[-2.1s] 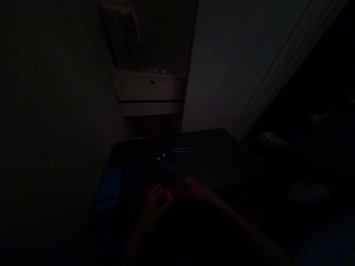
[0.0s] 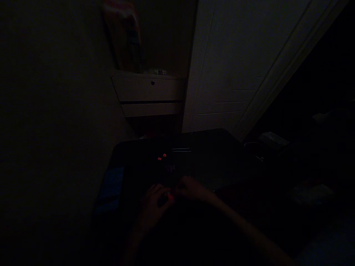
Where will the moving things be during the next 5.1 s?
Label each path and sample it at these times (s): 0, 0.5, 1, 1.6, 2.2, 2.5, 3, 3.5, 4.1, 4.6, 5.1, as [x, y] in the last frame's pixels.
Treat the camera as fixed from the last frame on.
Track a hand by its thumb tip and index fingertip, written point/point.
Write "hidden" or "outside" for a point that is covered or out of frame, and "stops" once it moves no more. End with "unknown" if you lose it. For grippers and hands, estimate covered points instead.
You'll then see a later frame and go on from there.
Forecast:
right hand: [174, 192]/[175, 196] [175, 194]/[176, 199] [175, 194]/[175, 199] [175, 197]/[175, 201] [175, 189]/[177, 198] [175, 190]/[177, 198] [175, 186]/[175, 191] [176, 191]/[177, 198] [178, 194]/[178, 200] [176, 196]/[180, 204] [177, 199]/[181, 206]

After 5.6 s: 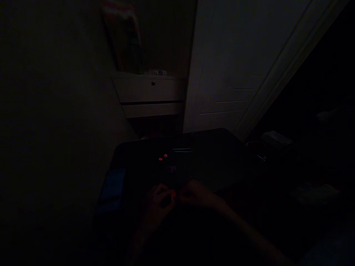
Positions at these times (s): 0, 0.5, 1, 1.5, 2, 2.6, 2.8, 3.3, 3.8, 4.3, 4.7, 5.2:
right hand: [179, 199]/[179, 202] [177, 195]/[178, 198] [178, 194]/[178, 198] [178, 195]/[180, 199] [177, 189]/[180, 196] [180, 188]/[182, 196] [180, 190]/[182, 197] [181, 193]/[182, 199] [180, 192]/[183, 200] [179, 195]/[183, 201] stops

